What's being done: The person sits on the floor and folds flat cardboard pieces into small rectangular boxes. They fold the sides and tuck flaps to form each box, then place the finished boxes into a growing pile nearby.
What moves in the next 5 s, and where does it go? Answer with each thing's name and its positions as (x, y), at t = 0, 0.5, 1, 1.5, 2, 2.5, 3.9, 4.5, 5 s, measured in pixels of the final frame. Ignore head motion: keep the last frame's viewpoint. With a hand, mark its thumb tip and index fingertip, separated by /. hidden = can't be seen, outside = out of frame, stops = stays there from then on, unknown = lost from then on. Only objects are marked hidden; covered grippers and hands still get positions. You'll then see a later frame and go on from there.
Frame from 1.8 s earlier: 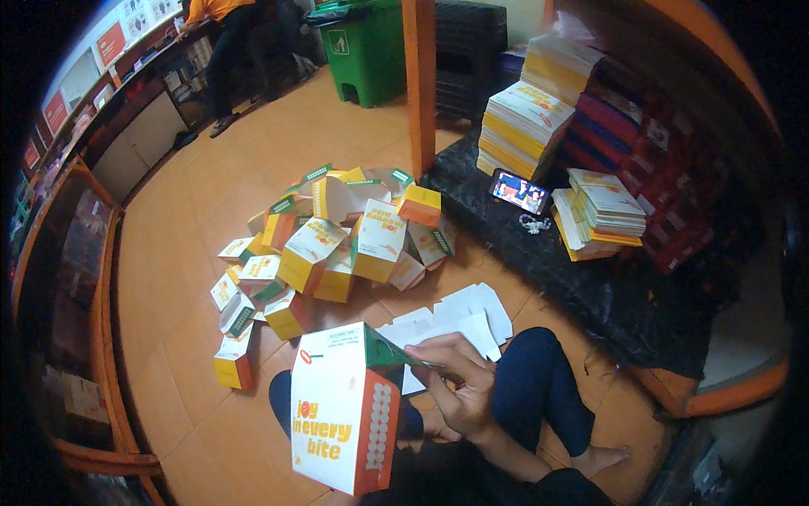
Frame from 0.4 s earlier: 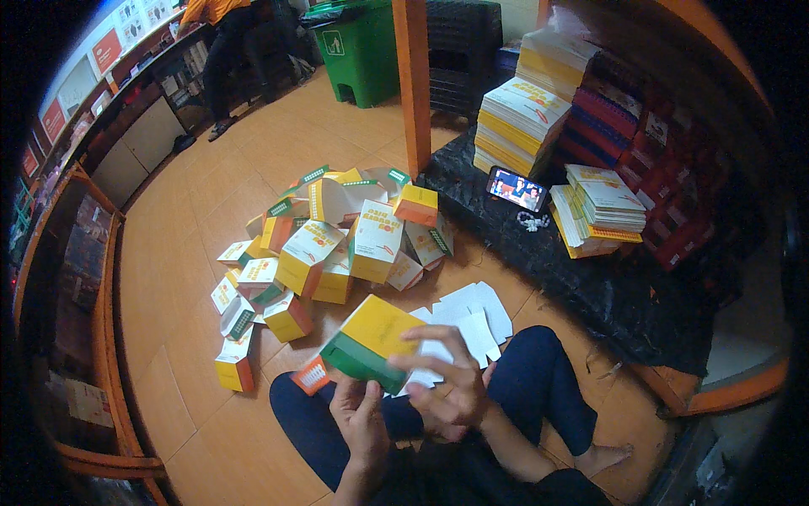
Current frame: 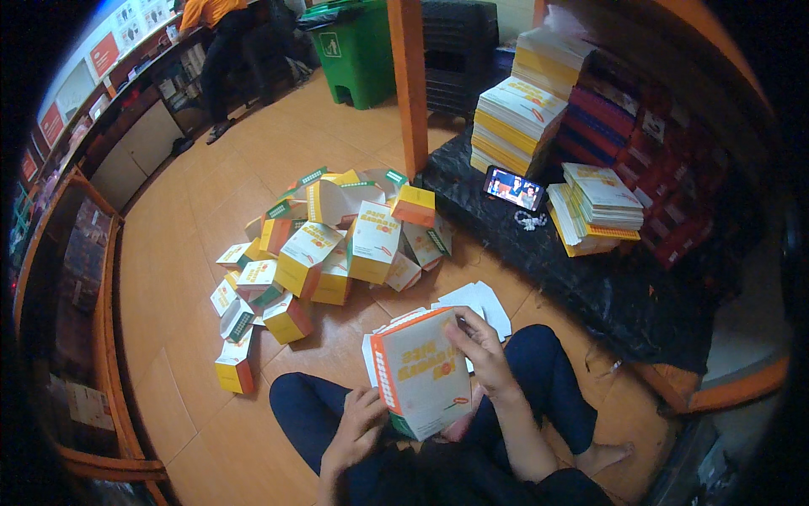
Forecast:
folded white and yellow printed box: (421, 373) (390, 380) (394, 416) (398, 360) (367, 359) (414, 204) (404, 162) (406, 169) (406, 169)
folded white and yellow printed box: (374, 242) (374, 242) (374, 242) (374, 242) (374, 242) (374, 242) (374, 242) (374, 242) (395, 270)
left hand: (386, 425)/(393, 401) (366, 377)/(360, 359) (353, 386)/(350, 373) (398, 401)/(389, 381) (312, 393)/(306, 351) (325, 385)/(330, 375) (317, 385)/(318, 379) (326, 386)/(325, 380) (329, 386)/(327, 380)
right hand: (448, 326)/(439, 314) (400, 369)/(408, 349) (395, 394)/(388, 375) (422, 352)/(421, 347) (376, 355)/(377, 324) (394, 339)/(390, 317) (401, 213)/(392, 204) (405, 326)/(404, 323) (406, 287)/(421, 277)

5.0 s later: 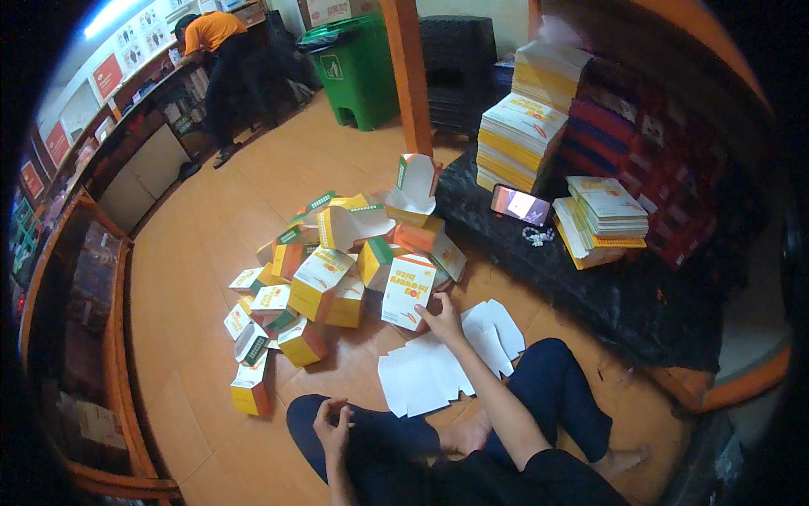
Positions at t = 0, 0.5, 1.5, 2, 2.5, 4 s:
folded white and yellow printed box: (408, 292) (403, 296) (350, 270) (419, 327) (414, 307) (369, 243)
left hand: (346, 407)/(344, 401) (349, 409)/(346, 403) (353, 409)/(350, 403) (359, 409)/(357, 402) stops
right hand: (418, 308)/(433, 297) (408, 303)/(420, 298) (418, 358)/(410, 341) (420, 370)/(418, 359) (431, 338)/(425, 312) (419, 364)/(409, 346)

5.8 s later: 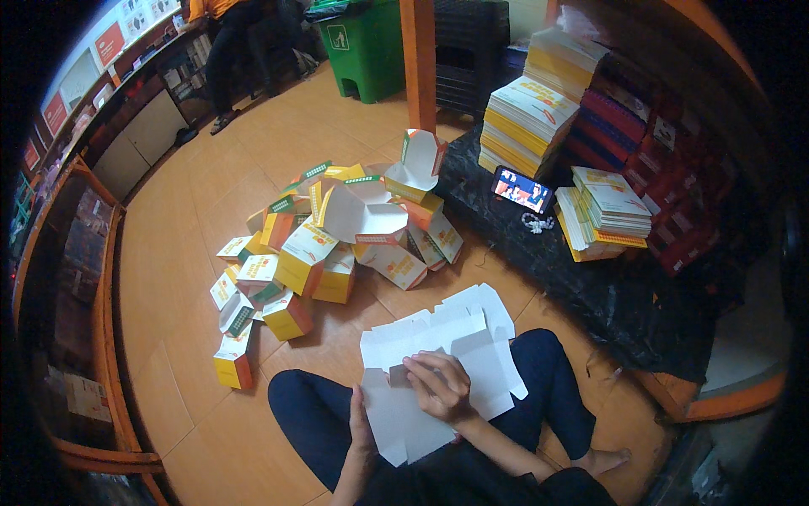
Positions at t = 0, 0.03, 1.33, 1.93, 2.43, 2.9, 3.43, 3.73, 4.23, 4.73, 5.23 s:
printed cardboard box blank: (430, 398) (430, 399) (446, 394) (438, 375) (435, 376) (435, 394) (439, 393) (448, 375) (460, 402) (419, 409) (430, 399)
printed cardboard box blank: hidden hidden hidden hidden hidden hidden hidden (395, 368) (406, 369) (439, 350) (439, 350)
left hand: (352, 386)/(386, 378) (353, 387)/(385, 379) (378, 407)/(400, 396) (400, 396)/(395, 389) (396, 390)/(391, 385) (404, 400)/(402, 393) (409, 401)/(405, 391) (388, 383)/(382, 380) (372, 375)/(361, 365) (370, 398)/(369, 387) (352, 395)/(355, 388)
right hand: (413, 373)/(407, 360) (413, 373)/(408, 362) (424, 393)/(432, 375) (410, 399)/(400, 386) (405, 404)/(397, 393) (405, 404)/(403, 394) (411, 397)/(405, 388) (403, 411)/(389, 402) (448, 383)/(444, 370) (380, 386)/(377, 358) (386, 394)/(376, 382)

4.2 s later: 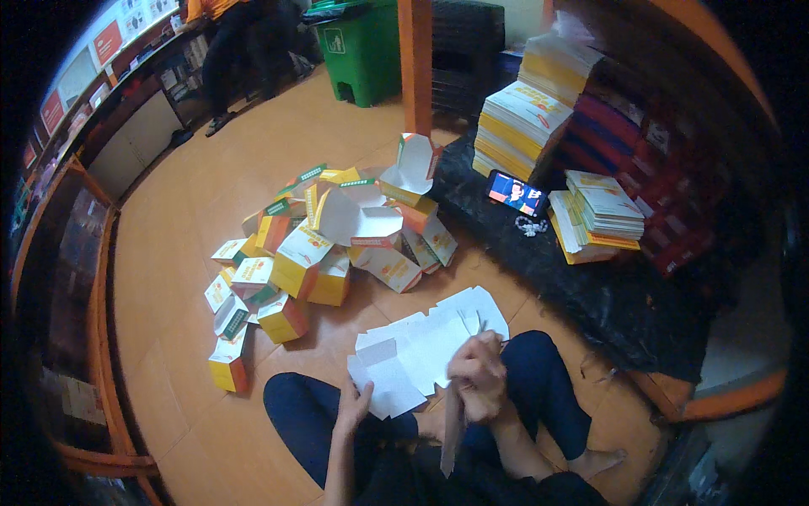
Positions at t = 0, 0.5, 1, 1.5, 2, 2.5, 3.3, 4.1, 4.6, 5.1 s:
printed cardboard box blank: (458, 402) (415, 410) (426, 399) (399, 375) (355, 375) (347, 381) (331, 359) (363, 368) (354, 356) (331, 372)
printed cardboard box blank: (402, 371) (439, 349) stops
left hand: (367, 377)/(357, 368) (367, 400)/(366, 389) (349, 397)/(352, 389) (374, 402)/(355, 392) (370, 410)/(356, 400) (366, 400)/(354, 393) (371, 395)/(355, 386) (379, 390)/(379, 372) (370, 384)/(357, 358) (398, 407)/(366, 373)
right hand: (445, 384)/(440, 371) (377, 387)/(374, 359) (383, 395)/(373, 384) (417, 364)/(413, 351) (385, 406)/(388, 397) (383, 405)/(377, 391) (395, 380)/(396, 359) (393, 386)/(400, 381) (380, 408)/(381, 382) (406, 367)/(411, 366)

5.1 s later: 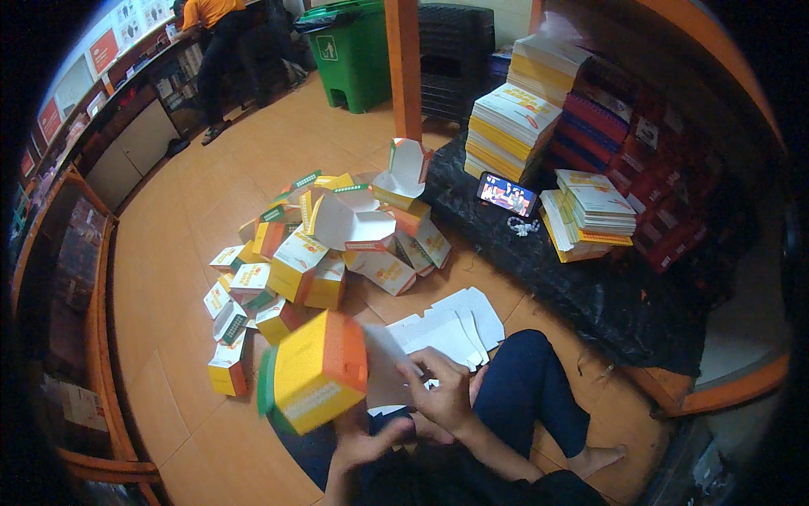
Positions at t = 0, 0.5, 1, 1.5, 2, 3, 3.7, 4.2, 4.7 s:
printed cardboard box blank: (326, 372) (311, 381) (305, 402) (331, 380) (344, 367) (367, 393) (366, 387) (345, 354) (330, 383)
left hand: (392, 405)/(360, 372) (403, 403)/(390, 392) (365, 391)/(354, 380) (383, 388)/(381, 383) (369, 394)/(360, 371) (350, 387)/(338, 381) (373, 391)/(367, 386) (303, 376)/(305, 368) (368, 384)/(347, 372)
right hand: (399, 366)/(405, 365) (402, 377)/(402, 362) (388, 400)/(379, 384) (394, 386)/(391, 373) (398, 398)/(387, 383) (395, 399)/(390, 380) (387, 395)/(383, 382) (406, 377)/(392, 346) (409, 373)/(410, 360)

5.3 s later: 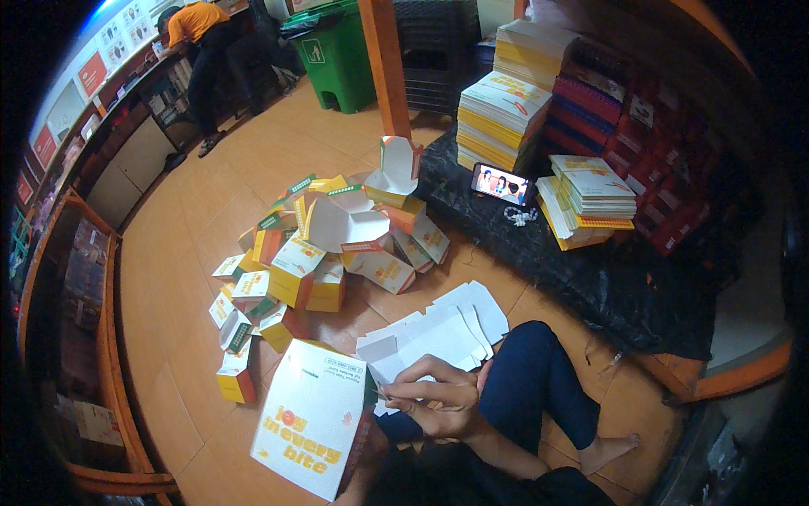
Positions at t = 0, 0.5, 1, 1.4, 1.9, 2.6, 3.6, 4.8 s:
printed cardboard box blank: (316, 417) (321, 403) (331, 384) (322, 394) (359, 407) (323, 401) (344, 366) (417, 409)
left hand: (367, 404)/(362, 392) (366, 409)/(365, 397) (367, 400)/(360, 393) (370, 403)/(366, 385) (328, 392)/(323, 372) (364, 404)/(359, 390) (360, 394)/(355, 378) (380, 375)/(377, 365)
right hand: (388, 404)/(386, 388) (391, 400)/(387, 387) (386, 399)/(384, 384) (377, 393)/(365, 363) (401, 373)/(397, 344) (389, 405)/(379, 384) (395, 398)/(388, 384) (413, 364)/(415, 352)

